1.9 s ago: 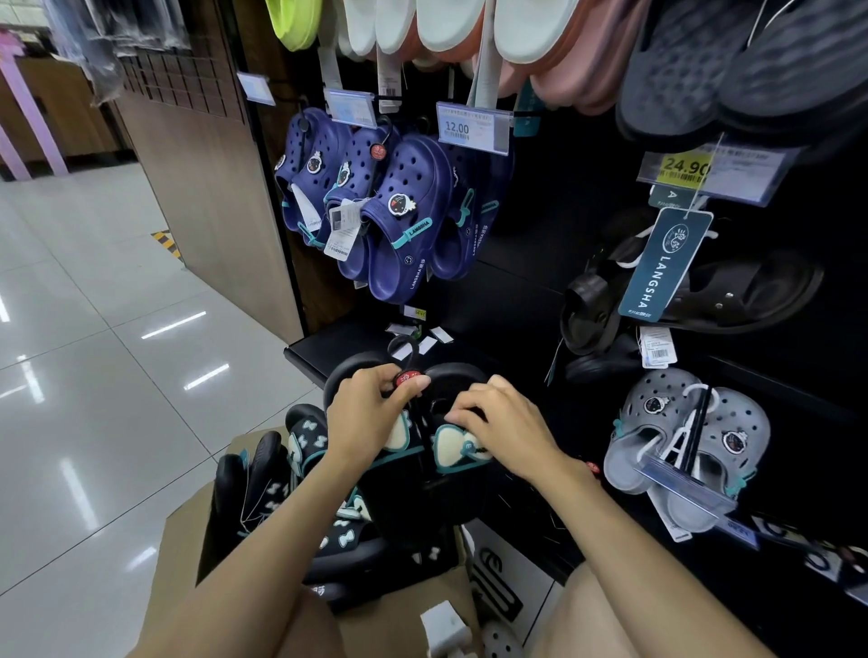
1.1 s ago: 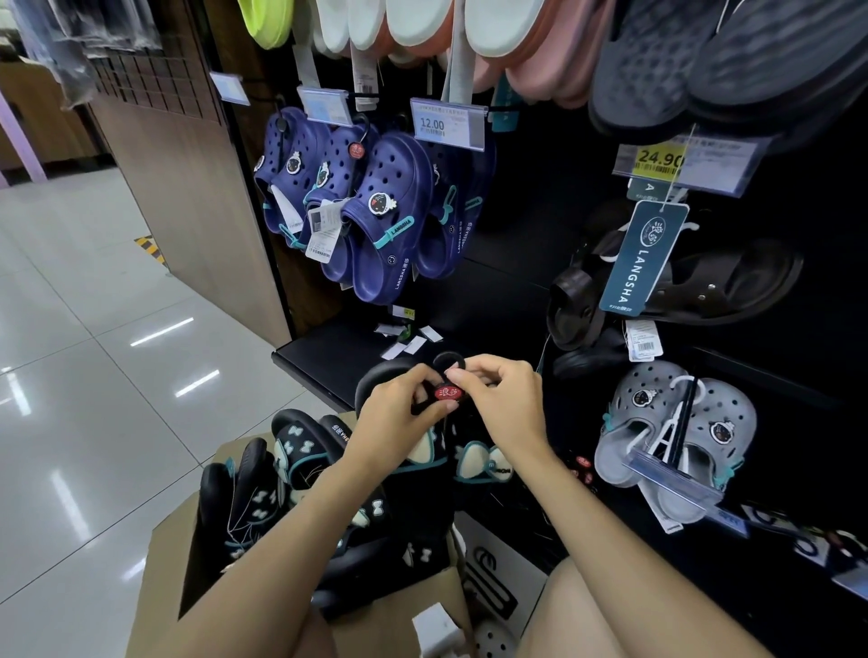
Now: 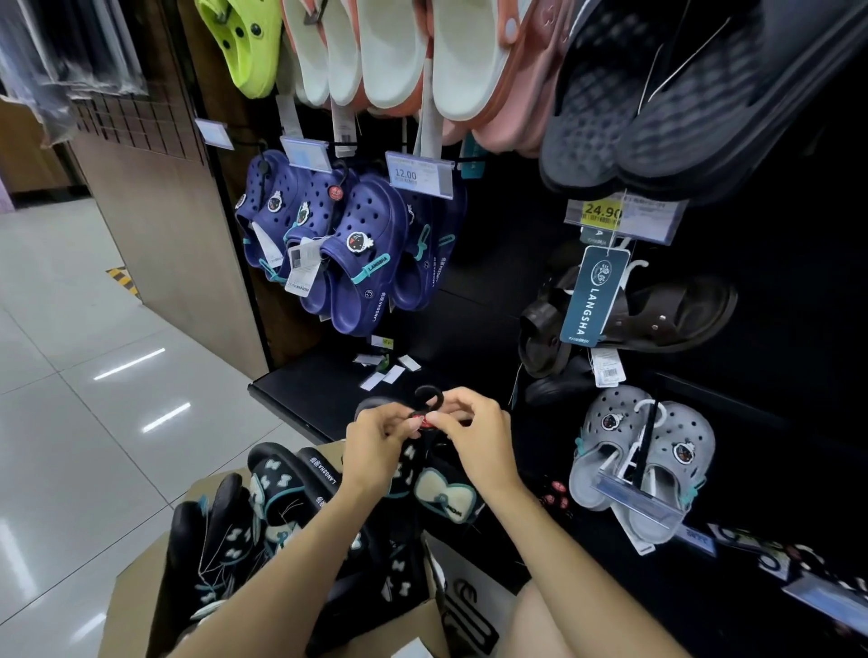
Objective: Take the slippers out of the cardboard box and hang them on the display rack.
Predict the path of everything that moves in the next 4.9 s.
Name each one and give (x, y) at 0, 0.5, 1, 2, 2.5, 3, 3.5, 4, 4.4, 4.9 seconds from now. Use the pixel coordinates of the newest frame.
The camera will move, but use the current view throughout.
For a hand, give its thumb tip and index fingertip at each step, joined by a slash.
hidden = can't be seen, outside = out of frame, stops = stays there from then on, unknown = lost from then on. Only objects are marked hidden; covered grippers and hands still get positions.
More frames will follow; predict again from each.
black bow slippers with hanger: (420, 486) (429, 467) (439, 413) (451, 306) (455, 286) (455, 282) (473, 274) stops
left hand: (418, 417)/(422, 421) (431, 405)/(435, 406) (426, 370)/(429, 353) (425, 261)/(423, 252) (440, 244)/(432, 230) (438, 253)/(433, 234) (462, 248)/(454, 233) (456, 265)/(448, 250) (391, 346)/(393, 334) (310, 483)/(317, 467)
right hand: (430, 415)/(430, 409) (441, 400)/(445, 404) (445, 342)/(451, 349) (463, 234)/(467, 241) (466, 198)/(470, 208) (464, 203)/(470, 211) (484, 200)/(486, 207) (482, 234)/(483, 220) (423, 329)/(421, 323) (339, 487)/(337, 474)

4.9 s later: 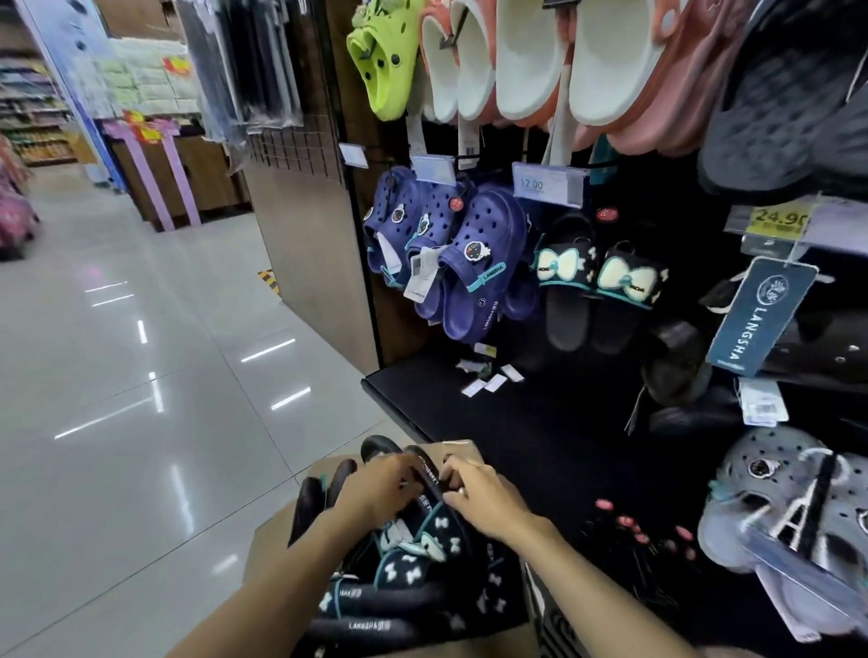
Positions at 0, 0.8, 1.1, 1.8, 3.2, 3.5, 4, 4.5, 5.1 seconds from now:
black bow slippers pair: (407, 536) (403, 536) (408, 537) (409, 528) (447, 473) (446, 470) (444, 451) (442, 474) (449, 473)
left hand: (418, 481)/(425, 466) (389, 499)/(377, 446) (396, 492)/(378, 448) (392, 462)/(377, 436) (387, 428)/(356, 428) (393, 427)/(362, 423) (383, 412)/(353, 420) (400, 442)/(378, 474) (418, 461)/(389, 459)
right hand: (444, 490)/(443, 477) (449, 536)/(429, 492) (448, 538)/(431, 497) (472, 547)/(480, 523) (550, 463)/(544, 454) (544, 462)/(540, 453) (534, 466)/(539, 459) (494, 528)/(515, 511) (491, 519)/(507, 451)

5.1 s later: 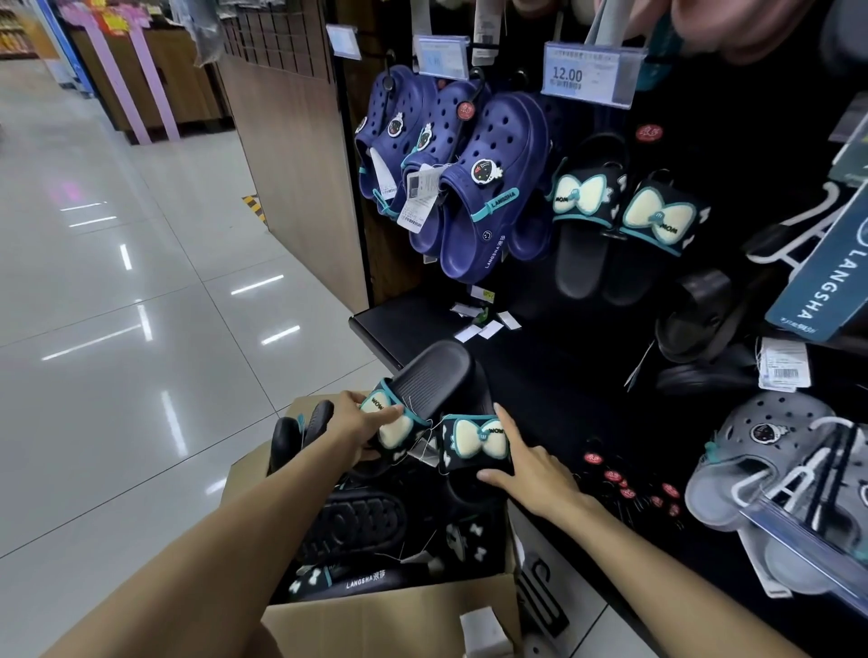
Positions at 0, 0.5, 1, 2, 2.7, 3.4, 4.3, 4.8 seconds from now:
black bow slippers pair: (437, 421) (437, 408) (447, 440) (452, 442) (467, 439) (515, 416) (535, 427) (536, 428)
left hand: (404, 407)/(373, 403) (407, 374)/(376, 370) (427, 420)/(398, 406) (432, 448)/(416, 446) (469, 425)/(450, 430) (516, 402)/(498, 403) (540, 415)/(527, 404) (542, 417)/(528, 403)
right hand: (479, 472)/(501, 401) (459, 448)/(490, 435) (439, 475)/(479, 470) (453, 451)/(465, 463) (474, 456)/(474, 457) (584, 533)/(588, 538) (637, 543)/(666, 537) (645, 545)/(663, 542)

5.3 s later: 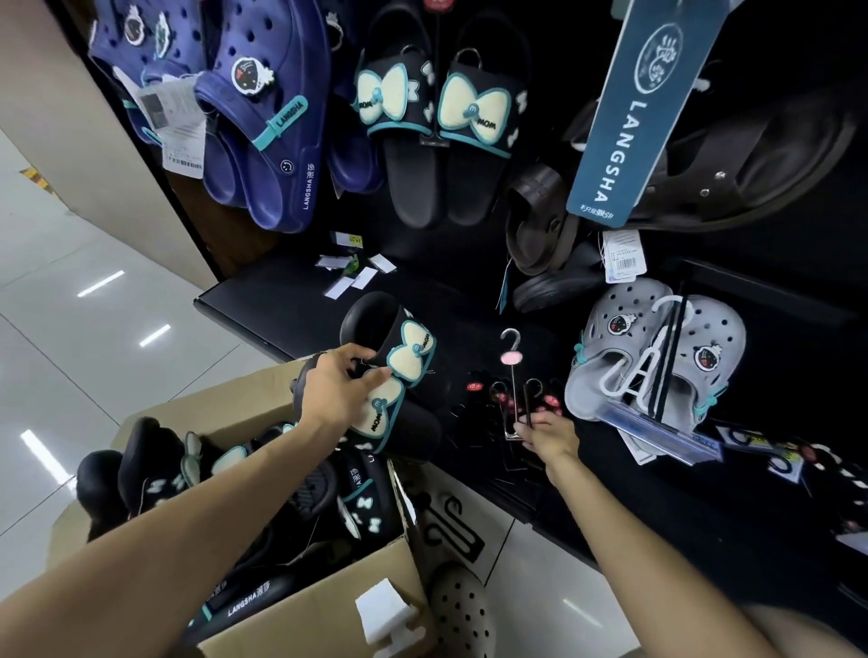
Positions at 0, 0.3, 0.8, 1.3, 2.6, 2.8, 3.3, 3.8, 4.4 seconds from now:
black bow slippers pair: (387, 380) (372, 374) (319, 393) (266, 380) (254, 386) (252, 389) (278, 421) (292, 421) (301, 421)
black hanger with red label: (515, 391) (460, 357) (372, 341) (330, 354) (261, 365) (259, 371) (270, 400) (258, 394) (269, 403)
left hand: (388, 364)/(375, 352) (374, 353)/(360, 343) (310, 349)/(299, 351) (244, 339)/(245, 345) (248, 336)/(234, 363) (250, 325)/(235, 367) (274, 348)/(252, 388) (259, 344)/(212, 379) (288, 354)/(274, 391)
right hand: (515, 431)/(520, 424) (472, 405)/(475, 395) (423, 387)/(414, 375) (390, 393)/(382, 382) (334, 389)/(325, 372) (330, 393)/(322, 376) (354, 412)/(292, 328) (343, 392)/(319, 322) (338, 367)/(356, 294)

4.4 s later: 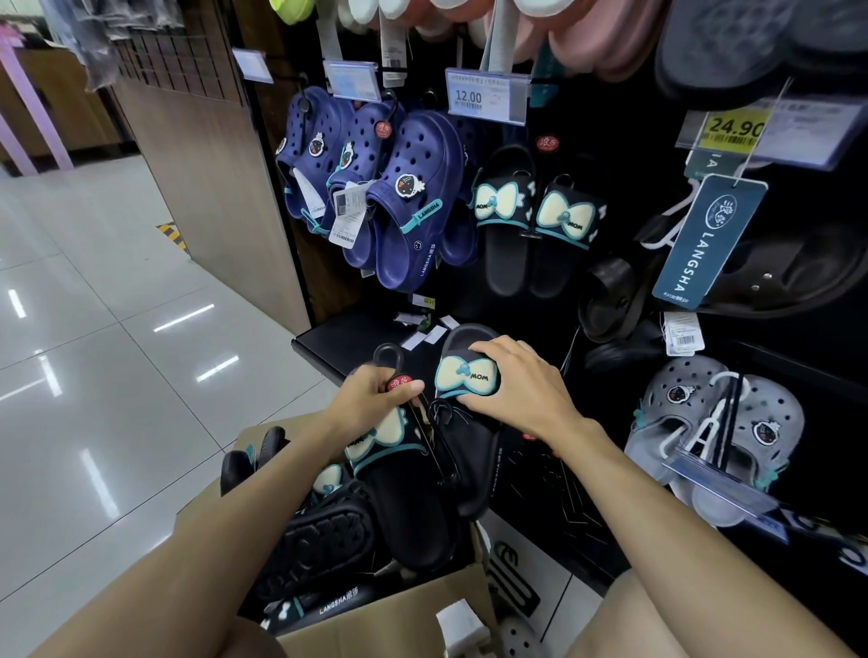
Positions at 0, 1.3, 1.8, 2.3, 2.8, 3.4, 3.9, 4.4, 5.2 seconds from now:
black bow slippers pair: (427, 434) (415, 439) (408, 434) (432, 460) (451, 454) (458, 447) (472, 431) (518, 387) (528, 264)
black hanger with red label: (416, 414) (402, 402) (407, 401) (435, 420) (460, 414) (464, 402) (480, 382) (524, 334) (541, 198)
left hand: (425, 381)/(415, 407) (405, 360)/(396, 387) (415, 361)/(404, 384) (453, 406)/(430, 417) (452, 397)/(452, 381) (461, 386)/(457, 387) (473, 360)/(473, 365) (513, 312)/(512, 319) (507, 221)/(513, 190)
right hand: (458, 396)/(472, 342) (454, 433)/(433, 375) (445, 414)/(434, 371) (434, 374)/(431, 365) (460, 354)/(464, 352) (467, 342)/(470, 340) (491, 360)/(495, 355) (530, 313)/(533, 314) (554, 168)/(554, 168)

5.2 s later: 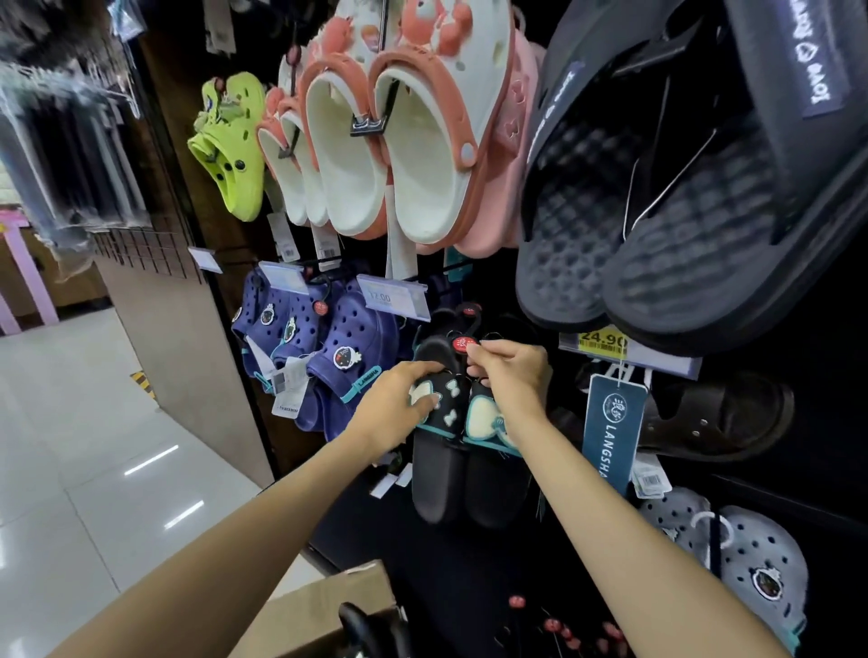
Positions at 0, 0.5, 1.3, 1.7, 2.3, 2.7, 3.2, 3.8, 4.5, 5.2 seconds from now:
black bow slippers pair: (465, 431) (461, 397) (468, 383) stops
black hanger with red label: (464, 373) (456, 339) stops
left hand: (435, 395)/(439, 363) (435, 372)/(436, 333) (445, 377)/(443, 335) (402, 494)/(410, 470) outside outside outside outside/(280, 657) outside/(347, 572) (355, 626)/(343, 562)
right hand: (471, 345)/(471, 345) (465, 315)/(464, 321) (472, 327)/(475, 322) (432, 488)/(427, 482) outside outside outside (369, 612)/(369, 619) (414, 544)/(411, 567) (394, 627)/(418, 607)

